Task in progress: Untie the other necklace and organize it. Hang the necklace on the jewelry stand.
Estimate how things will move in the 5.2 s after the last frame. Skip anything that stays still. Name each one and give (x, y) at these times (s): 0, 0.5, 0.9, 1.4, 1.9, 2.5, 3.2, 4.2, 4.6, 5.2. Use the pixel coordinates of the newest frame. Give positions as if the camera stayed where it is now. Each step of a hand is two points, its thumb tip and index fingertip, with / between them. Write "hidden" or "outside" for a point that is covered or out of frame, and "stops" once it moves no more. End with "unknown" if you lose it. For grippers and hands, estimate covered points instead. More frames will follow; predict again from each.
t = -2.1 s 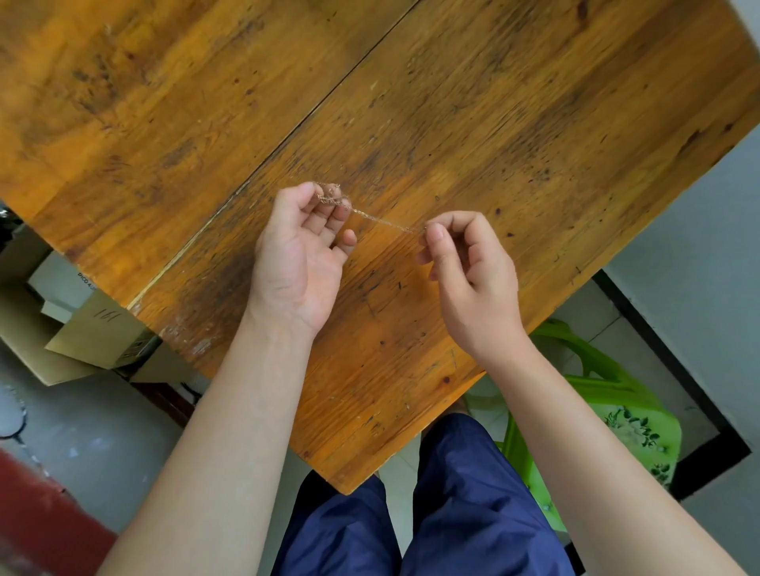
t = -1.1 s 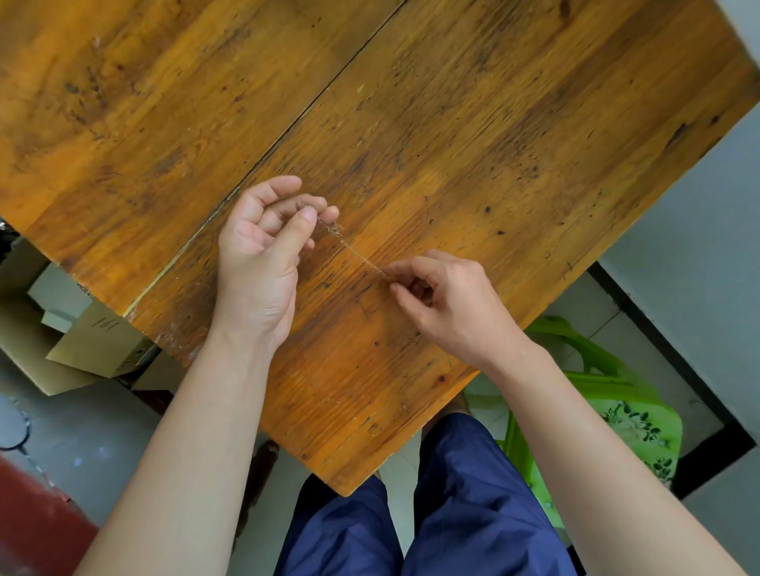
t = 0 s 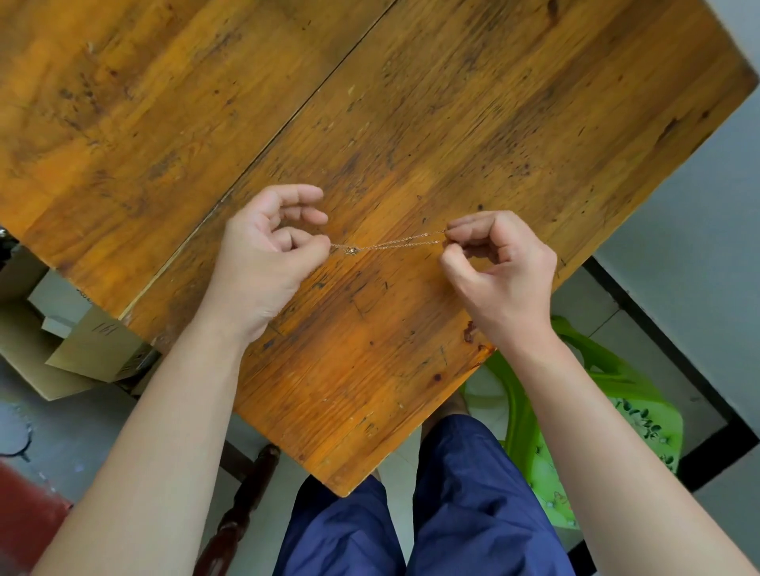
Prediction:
thin gold pendant necklace: (386, 245) (390, 255) (394, 237) (317, 256) (318, 239) (367, 213) (380, 251) (442, 210) (400, 252) hidden
left hand: (328, 244)/(321, 195) (328, 230)/(332, 229) (317, 222)/(320, 222) (287, 200)/(291, 204) (297, 187)/(305, 190) (278, 194)/(283, 200) (303, 218)/(308, 222) (315, 242)/(322, 238) (130, 284)/(130, 232) unknown
right hand: (459, 243)/(456, 236) (475, 249)/(476, 247) (482, 250)/(496, 243) (454, 259)/(440, 254) (318, 282)/(312, 227) (482, 226)/(476, 237) (444, 258)/(445, 268) (448, 197)/(430, 213) (418, 242)/(399, 235) unknown

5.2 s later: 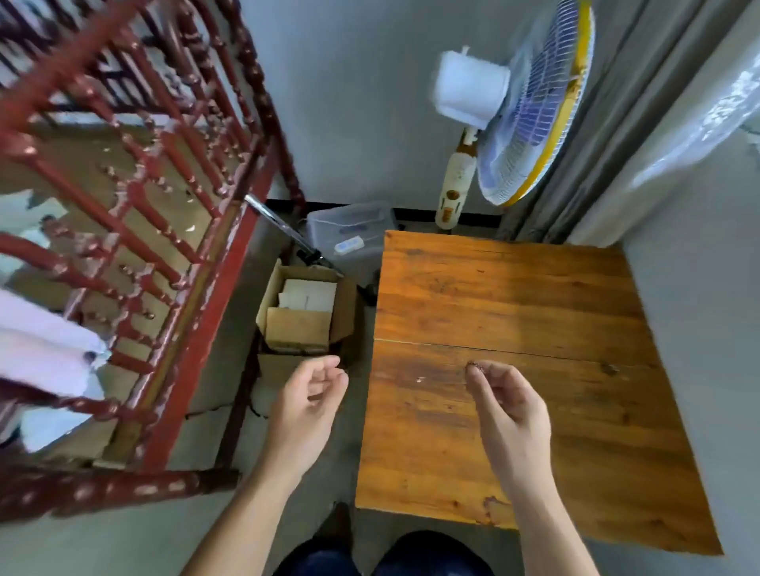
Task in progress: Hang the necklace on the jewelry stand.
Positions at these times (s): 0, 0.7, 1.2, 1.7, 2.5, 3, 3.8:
thin gold pendant necklace: (468, 368) outside outside hidden hidden hidden hidden
left hand: (345, 374)/(344, 359) outside unknown
right hand: (475, 371)/(470, 372) outside outside unknown

